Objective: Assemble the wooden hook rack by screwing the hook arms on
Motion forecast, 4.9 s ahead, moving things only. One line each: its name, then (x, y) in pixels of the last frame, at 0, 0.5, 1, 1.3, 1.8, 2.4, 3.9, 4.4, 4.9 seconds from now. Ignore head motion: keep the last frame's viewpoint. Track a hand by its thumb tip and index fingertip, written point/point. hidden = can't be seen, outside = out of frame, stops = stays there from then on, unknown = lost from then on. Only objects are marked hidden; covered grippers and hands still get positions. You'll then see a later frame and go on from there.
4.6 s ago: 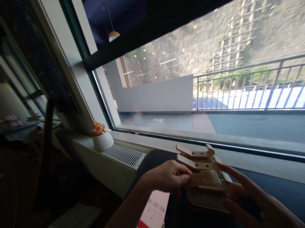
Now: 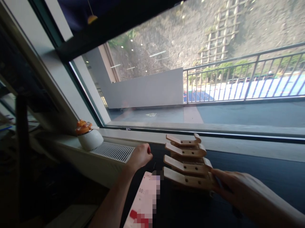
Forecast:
black-handled screwdriver: (237, 211) (236, 211) (236, 212) (236, 212) (236, 213) (229, 207) hidden (227, 206) (228, 208)
small dark screw: hidden hidden hidden hidden hidden (185, 172) (178, 166) (180, 165) hidden
left hand: (149, 155)/(151, 155) (185, 174)/(190, 180) (186, 180)/(187, 186) (188, 180)/(187, 186) (188, 180)/(189, 185) (183, 170)/(188, 173) (177, 162)/(181, 163) (178, 167)/(183, 167) (185, 178)/(185, 182)

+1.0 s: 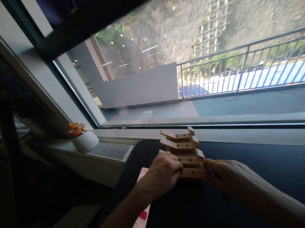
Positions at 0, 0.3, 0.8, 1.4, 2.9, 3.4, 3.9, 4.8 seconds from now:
black-handled screwdriver: (227, 196) (227, 196) (227, 197) (220, 193) hidden (219, 192) (220, 193) (221, 191)
small dark screw: hidden hidden hidden (179, 164) (172, 159) (174, 158) hidden hidden
left hand: (181, 172)/(181, 178) (182, 172)/(181, 178) (183, 172)/(183, 176) (177, 163)/(182, 165) (171, 156)/(175, 156) (172, 160)/(177, 160) (179, 170)/(180, 174) (179, 168)/(180, 172)

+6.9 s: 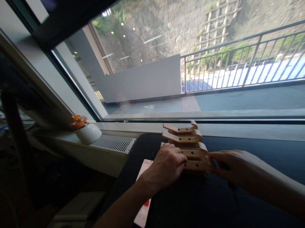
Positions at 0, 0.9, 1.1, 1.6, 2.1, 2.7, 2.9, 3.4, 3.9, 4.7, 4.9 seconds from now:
black-handled screwdriver: (232, 186) (231, 187) (231, 186) (231, 186) (238, 157) (221, 144) (209, 154) (198, 155) (198, 155) (189, 147) (189, 147)
left hand: (186, 163)/(185, 166) (186, 164)/(187, 167) (186, 163)/(188, 165) (187, 165)/(189, 167) (187, 164)/(190, 167) (187, 164)/(190, 167) (186, 164)/(191, 165) (184, 163)/(192, 151) (185, 163)/(193, 152) (185, 162)/(190, 158) (184, 162)/(189, 154)
right hand: (212, 166)/(207, 165) (214, 166)/(210, 169) (213, 166)/(211, 169) (212, 165)/(209, 167) (226, 139)/(232, 147) (227, 140)/(221, 138) (207, 154)/(208, 151) (197, 156)/(194, 154) (197, 157)/(193, 155) (187, 151)/(182, 141) (186, 152)/(180, 144)

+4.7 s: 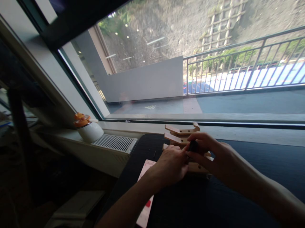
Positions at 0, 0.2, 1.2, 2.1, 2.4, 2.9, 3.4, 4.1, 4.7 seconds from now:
left hand: (187, 163)/(192, 159) (186, 164)/(191, 156) (189, 165)/(194, 154) (187, 165)/(190, 162) (188, 164)/(191, 163) (186, 168)/(185, 162) (189, 167)/(188, 165) stops
right hand: (190, 152)/(186, 143) (189, 153)/(184, 145) (195, 147)/(180, 138) (198, 143)/(189, 141) (197, 147)/(182, 145) (195, 149)/(180, 143) (196, 149)/(181, 143) (195, 150)/(184, 143) (195, 150)/(179, 142)

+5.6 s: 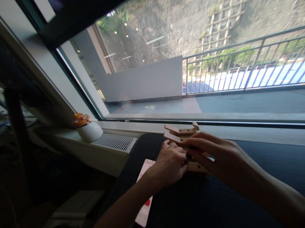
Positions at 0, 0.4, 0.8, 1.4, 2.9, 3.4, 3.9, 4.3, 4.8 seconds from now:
right hand: (191, 150)/(180, 145) (192, 149)/(178, 140) (192, 150)/(181, 146) (193, 146)/(184, 144) (193, 147)/(182, 139) (190, 147)/(184, 142) (192, 147)/(179, 140) (191, 148)/(179, 142) (191, 146)/(181, 141)

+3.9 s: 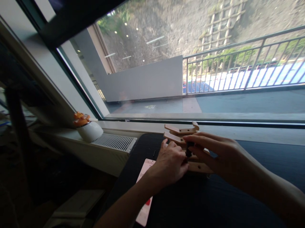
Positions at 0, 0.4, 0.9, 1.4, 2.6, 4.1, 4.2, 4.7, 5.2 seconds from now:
right hand: (193, 147)/(180, 140) (192, 147)/(179, 141) (192, 146)/(182, 140) (192, 147)/(186, 143) (191, 148)/(178, 140) (193, 147)/(181, 141) (194, 147)/(181, 139) (193, 148)/(183, 142) (193, 147)/(178, 139)

